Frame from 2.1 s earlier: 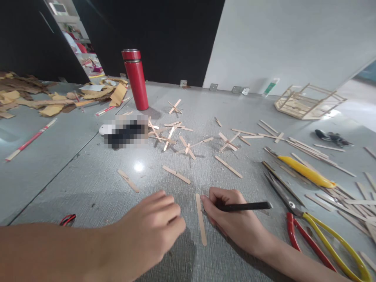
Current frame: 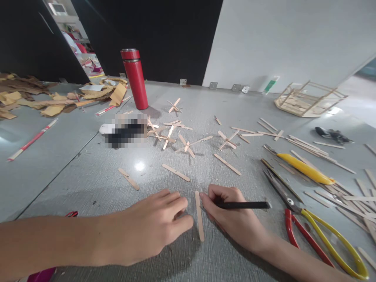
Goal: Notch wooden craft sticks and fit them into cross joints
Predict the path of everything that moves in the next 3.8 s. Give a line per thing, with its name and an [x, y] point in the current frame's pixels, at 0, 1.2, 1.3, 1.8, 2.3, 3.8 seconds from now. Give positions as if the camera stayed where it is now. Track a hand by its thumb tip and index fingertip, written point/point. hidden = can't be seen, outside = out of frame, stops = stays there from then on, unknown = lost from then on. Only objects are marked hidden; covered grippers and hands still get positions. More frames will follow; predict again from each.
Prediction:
black pen: [238, 205] [239, 205] [240, 206] [239, 206] [238, 205] [249, 208]
left hand: [165, 231]/[186, 231] [152, 244]/[206, 232] [152, 244]/[206, 232] unknown
right hand: [200, 193]/[219, 211] [201, 196]/[220, 211] [201, 196]/[221, 210] [201, 198]/[222, 211] [201, 199]/[222, 212] [208, 193]/[225, 212]

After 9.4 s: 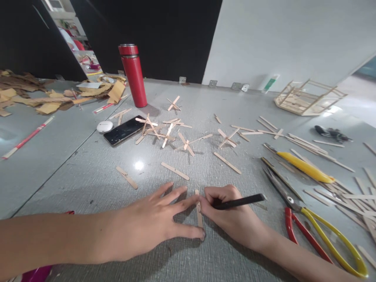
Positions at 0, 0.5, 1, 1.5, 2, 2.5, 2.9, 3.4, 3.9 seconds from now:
black pen: [235, 202] [237, 200] [236, 201] [257, 196] [256, 197] [254, 197] [253, 198] [249, 203] [240, 206]
wooden craft stick: [199, 215] [199, 215] [200, 215] [200, 212] [199, 215] [184, 200] [185, 203] [193, 206] [200, 212]
left hand: [158, 232]/[203, 235] [156, 232]/[203, 234] [156, 233]/[203, 234] [169, 223]/[210, 230] [159, 214]/[199, 202] [168, 195]/[171, 206] [167, 200]/[174, 210] [163, 221]/[200, 216] [160, 228]/[200, 223]
right hand: [201, 198]/[221, 210] [201, 196]/[220, 210] [200, 198]/[223, 210] [212, 179]/[227, 201] [210, 181]/[224, 201] [210, 181]/[224, 201] [207, 182]/[223, 201] [204, 187]/[215, 200] [201, 191]/[216, 210]

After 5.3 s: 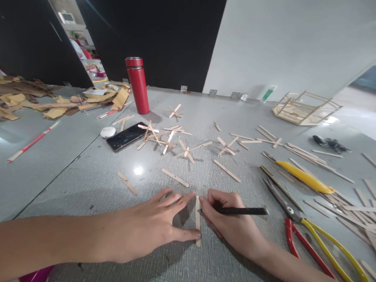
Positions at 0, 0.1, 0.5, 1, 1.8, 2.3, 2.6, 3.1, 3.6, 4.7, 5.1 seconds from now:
left hand: [151, 237]/[201, 237] [150, 236]/[200, 236] [151, 236]/[200, 236] [153, 239]/[201, 236] [148, 237]/[200, 234] [147, 240]/[201, 235] [147, 238]/[200, 235] [150, 240]/[200, 235] [153, 240]/[200, 235] [159, 238]/[201, 235] [156, 239]/[202, 234]

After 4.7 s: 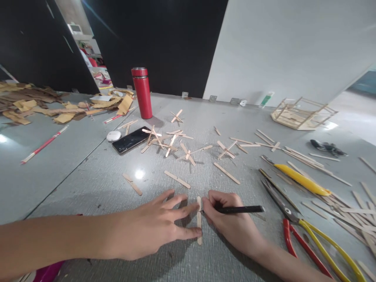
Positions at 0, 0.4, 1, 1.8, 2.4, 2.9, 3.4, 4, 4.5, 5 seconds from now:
black pen: [234, 210] [235, 210] [234, 210] [234, 210] [234, 210] [253, 216] [256, 217] [252, 225] [230, 219] [220, 215]
wooden craft stick: [199, 220] [199, 221] [199, 221] [199, 221] [199, 220] [198, 220] [199, 221] [192, 224] [193, 222] [188, 238]
left hand: [162, 236]/[202, 234] [160, 238]/[203, 233] [156, 239]/[201, 233] [156, 236]/[202, 234] [156, 237]/[202, 234] [179, 217]/[202, 224] [166, 179]/[177, 184] [184, 216]/[195, 220] [185, 209]/[184, 219] [185, 230]/[187, 236]
right hand: [202, 198]/[219, 216] [203, 201]/[219, 216] [202, 203]/[221, 215] [200, 203]/[221, 216] [200, 203]/[221, 217] [213, 191]/[225, 213] [213, 191]/[223, 212] [210, 192]/[210, 203] [214, 194]/[205, 186] [233, 204]/[209, 174]

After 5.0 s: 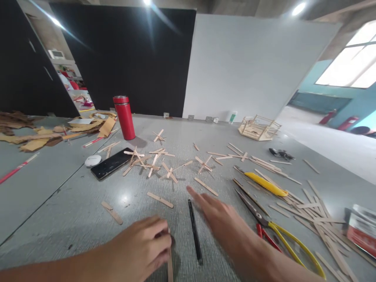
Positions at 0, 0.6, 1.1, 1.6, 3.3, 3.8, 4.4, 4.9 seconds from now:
wooden craft stick: [170, 262] [184, 257] [184, 247] [174, 226] [173, 227] [174, 227] [178, 229] [180, 233]
slim yellow utility knife: [250, 196] [250, 196] [250, 196] [250, 196] [237, 172] [236, 176] [196, 235] [204, 215]
left hand: [168, 254]/[170, 260] [174, 281]/[175, 273] outside/[185, 268] [163, 256]/[180, 234] [168, 252]/[183, 232] [167, 252]/[177, 234] [161, 262]/[185, 242] [163, 280]/[190, 247]
right hand: [212, 216]/[188, 189] [254, 184]/[254, 178] [227, 176]/[222, 174] [246, 157]/[238, 151] [235, 166]/[229, 169] [228, 165]/[221, 170] [192, 222]/[184, 223] [187, 212]/[182, 209]

